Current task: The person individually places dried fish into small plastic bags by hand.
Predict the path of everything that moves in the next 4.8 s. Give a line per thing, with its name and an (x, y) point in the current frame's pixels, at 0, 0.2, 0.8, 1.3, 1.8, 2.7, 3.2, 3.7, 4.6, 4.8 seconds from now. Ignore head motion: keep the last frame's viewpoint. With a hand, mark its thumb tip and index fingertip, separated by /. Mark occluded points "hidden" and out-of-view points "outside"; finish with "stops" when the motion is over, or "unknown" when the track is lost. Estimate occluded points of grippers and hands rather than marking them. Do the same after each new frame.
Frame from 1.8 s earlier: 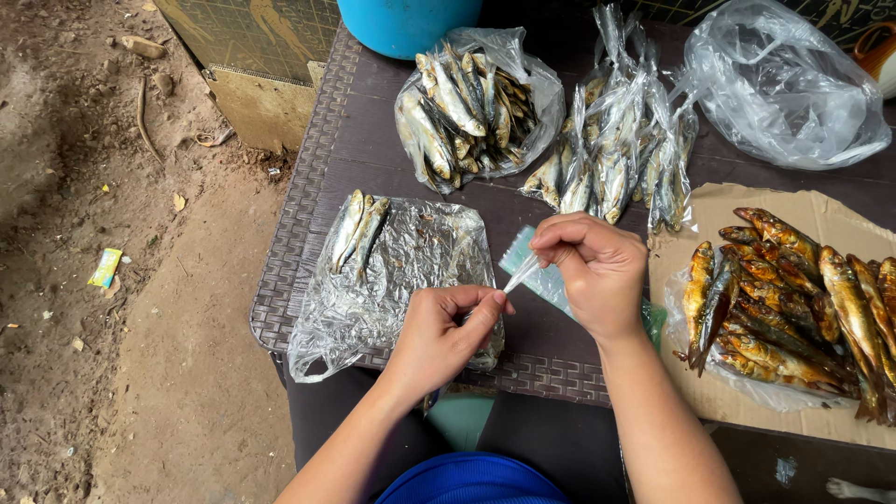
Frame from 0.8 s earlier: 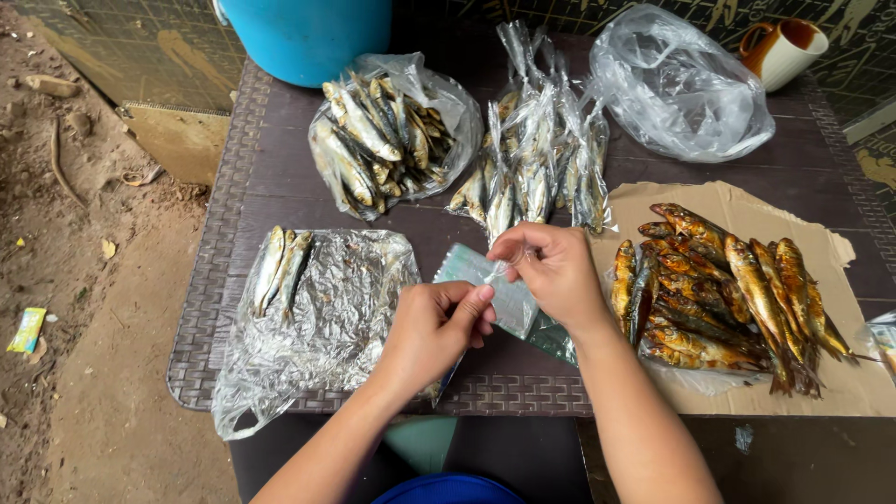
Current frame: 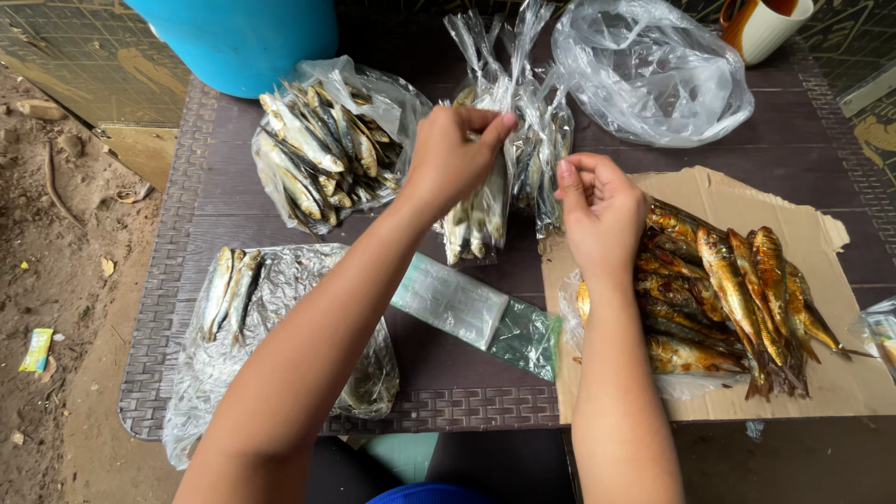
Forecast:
knotted small bag of dried fish: (462, 213) (456, 215) (444, 224) stops
green pack of small plastic bags: (469, 312) (469, 312) (482, 324) (483, 329) (491, 333) (463, 314) (474, 313) stops
left hand: (516, 115)/(502, 115) (493, 96)/(464, 63) (451, 353)/(469, 274) (443, 350)/(459, 290) (439, 337)/(441, 326) (385, 265)/(392, 257) (408, 287)/(411, 269) (411, 283)/(414, 280) (424, 305)/(419, 284) (415, 286)/(418, 275)
right hand: (563, 165)/(562, 163) (554, 177)/(556, 176) (541, 218)/(541, 212) (534, 364)/(535, 353) (554, 379)/(553, 367) (446, 340)/(463, 291) (452, 339)/(472, 296) stops

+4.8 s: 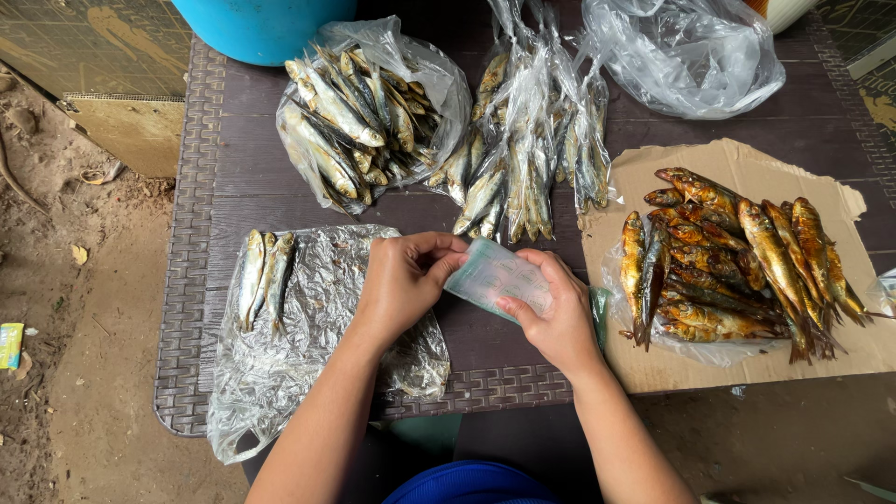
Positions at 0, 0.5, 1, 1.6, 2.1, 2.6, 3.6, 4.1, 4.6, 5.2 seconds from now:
green pack of small plastic bags: (511, 286) (507, 286) (508, 284) (513, 305) (529, 308) (520, 305) (515, 309) (542, 319) stops
small clear plastic bag: hidden hidden hidden (451, 259) (448, 255) (408, 248) (279, 312) (291, 342) (314, 393) (282, 471)
left hand: (462, 255)/(463, 244) (445, 241)/(445, 239) (452, 247)/(456, 242) (439, 244)/(439, 243) (421, 230)/(423, 231) (341, 212)/(349, 211) (98, 334)/(106, 327) (154, 360)/(163, 345) (184, 395)/(94, 352) (278, 397)/(244, 363)
right hand: (499, 301)/(517, 257) (499, 285)/(515, 259) (485, 270)/(499, 238) (459, 261)/(457, 242) (476, 263)/(470, 227) (465, 261)/(453, 230) (462, 255)/(457, 242) (390, 349)/(373, 294) (407, 370)/(406, 374) (331, 371)/(317, 354)

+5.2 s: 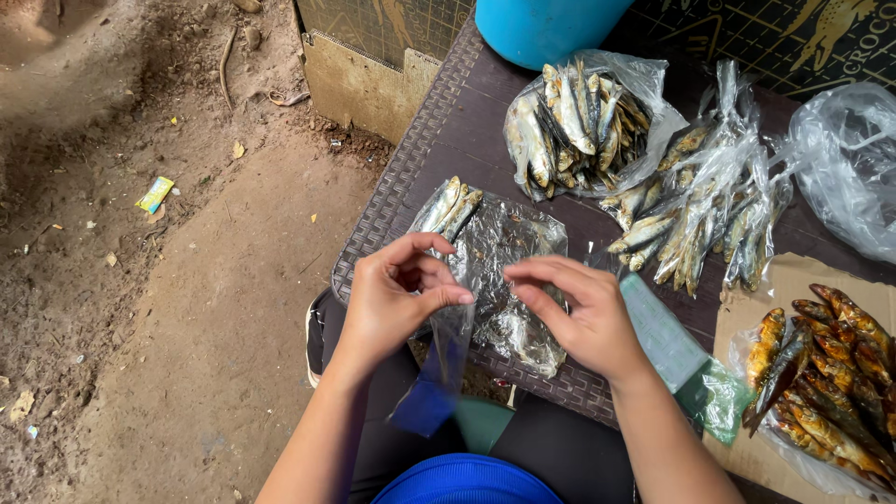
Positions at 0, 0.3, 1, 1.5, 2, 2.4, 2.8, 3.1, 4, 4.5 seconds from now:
small clear plastic bag: (442, 350) (451, 331) (410, 325) (415, 318) (441, 314) (445, 314) (444, 319) (434, 315) (411, 341) (413, 336)
dark-backed silver dried fish: (463, 214) (463, 214) (467, 203) (489, 220) (515, 239) (510, 242) (486, 263) (461, 294) hidden hidden
left hand: (466, 292)/(452, 254) (474, 301)/(457, 266) (429, 287)/(416, 243) (427, 281)/(416, 240) (455, 284)/(445, 245) (458, 286)/(450, 248) (458, 282)/(456, 262) (445, 270)/(445, 269) (438, 304)/(437, 303) (425, 283)/(426, 276)
right hand: (519, 291)/(512, 273) (474, 294)/(477, 285) (475, 258)/(443, 242) (483, 231)/(468, 228) (553, 205)/(559, 195) (545, 208)/(550, 199) (507, 228)/(508, 209) (481, 254)/(478, 235) (474, 230)/(470, 217) (459, 294)/(448, 275)

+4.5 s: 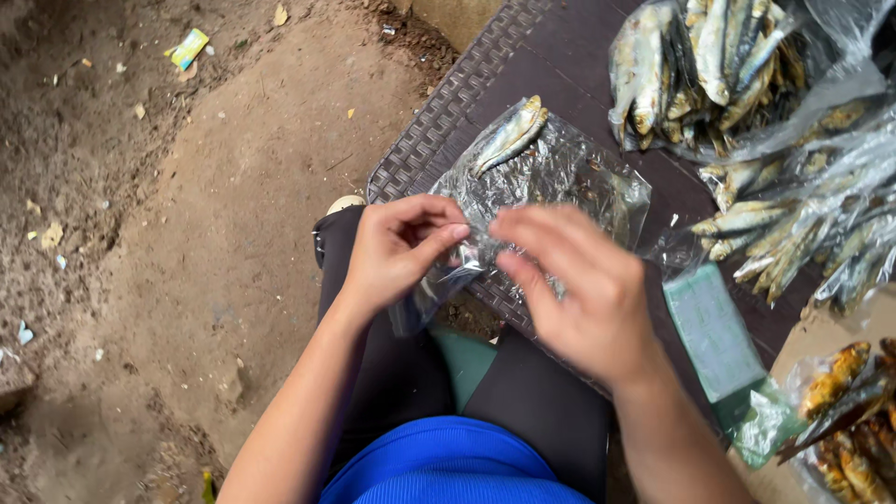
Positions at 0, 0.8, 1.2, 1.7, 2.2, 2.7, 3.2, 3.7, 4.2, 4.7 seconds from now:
small clear plastic bag: (437, 284) (357, 210) (331, 188) (335, 187) (349, 189) (349, 250) (402, 342) (608, 334) (664, 337) (579, 342)
dark-backed silver dried fish: hidden hidden hidden hidden hidden hidden (577, 380) (713, 304) (704, 299) (642, 234)
left hand: (462, 228)/(464, 220) (343, 188)/(341, 186) (324, 191)/(322, 194) (331, 195)/(328, 196) (348, 197)/(342, 200) (316, 232)/(298, 219) (433, 263)/(447, 233) (696, 241)/(670, 276) (691, 245)/(684, 273) (611, 203)/(610, 239)
right hand: (505, 252)/(498, 228) (425, 294)/(424, 291) (425, 307)/(430, 305) (428, 304)/(435, 305) (430, 291)/(438, 292) (379, 329)/(389, 324) (590, 379)/(603, 371) (737, 341)/(776, 338) (750, 331)/(748, 322) (672, 296)/(775, 237)

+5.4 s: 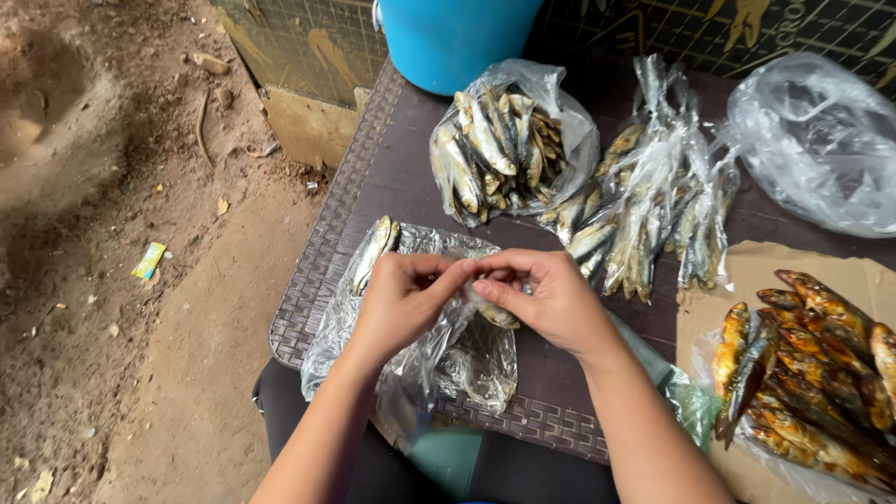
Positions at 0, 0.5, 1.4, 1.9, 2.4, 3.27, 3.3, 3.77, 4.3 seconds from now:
small clear plastic bag: (417, 367) (404, 357) (437, 370) (424, 379) (422, 373) (331, 370) (324, 370) (337, 353) (386, 361)
dark-backed silver dried fish: (493, 307) (508, 334) (519, 266) (498, 288) (493, 302) hidden hidden hidden hidden
slim silver dried fish: (388, 241) (388, 241) (388, 241) (388, 241) (388, 241) (372, 273) (370, 273) (391, 262) (472, 260)
left hand: (468, 262)/(468, 281) (424, 288)/(405, 242) (462, 325)/(459, 281) (456, 332)/(449, 295) (451, 326)/(448, 304) (335, 347)/(335, 340) (332, 341)/(333, 333) (349, 302)/(349, 296) (406, 313)/(396, 290)
right hand: (476, 292)/(466, 269) (528, 319)/(522, 273) (550, 255)/(549, 239) (518, 283)/(520, 257) (533, 283)/(522, 271) (377, 272)/(364, 259) (371, 276)/(355, 262) (392, 254)/(374, 245) (495, 244)/(489, 222)

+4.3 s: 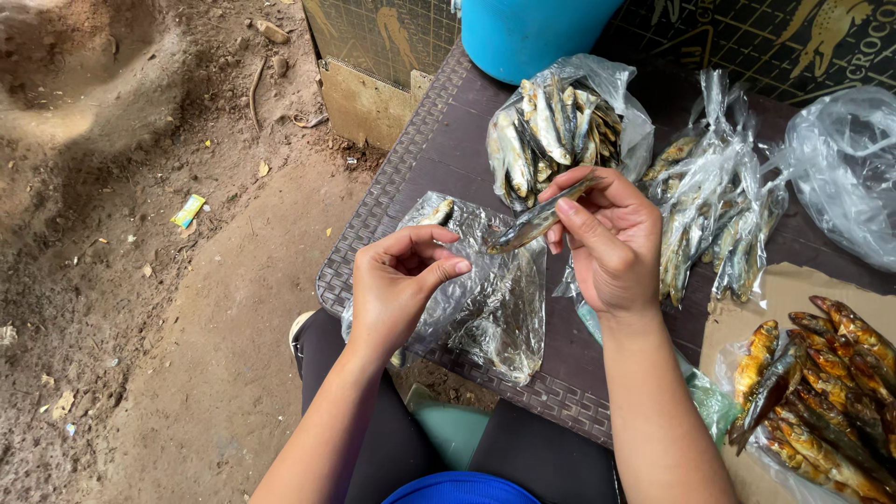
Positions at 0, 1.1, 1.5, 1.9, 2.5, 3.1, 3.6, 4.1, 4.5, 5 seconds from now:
small clear plastic bag: (437, 305) (458, 316) (414, 309) (406, 313) (414, 304) (438, 301) (458, 295) (462, 304) stops
slim silver dried fish: (539, 218) (474, 294) hidden hidden hidden hidden hidden hidden hidden hidden
pale silver dried fish: (435, 216) (435, 216) (435, 216) (435, 216) (435, 236) (536, 199) (538, 209) (508, 239) (502, 253) hidden
left hand: (462, 263)/(455, 240) (479, 265)/(477, 262) (422, 298)/(414, 290) (411, 305)/(402, 295) (421, 258)/(413, 255) (443, 253)/(441, 249) (467, 250)/(466, 247) (480, 257)/(478, 253) stops
right hand: (568, 203)/(566, 180) (501, 241)/(498, 242) (505, 265)/(493, 264) (462, 231)/(459, 225) (427, 245)/(429, 240) (563, 188)/(564, 178) (578, 177)/(576, 172) (527, 201)/(526, 200) (524, 208)/(517, 209) (496, 261)/(495, 259)

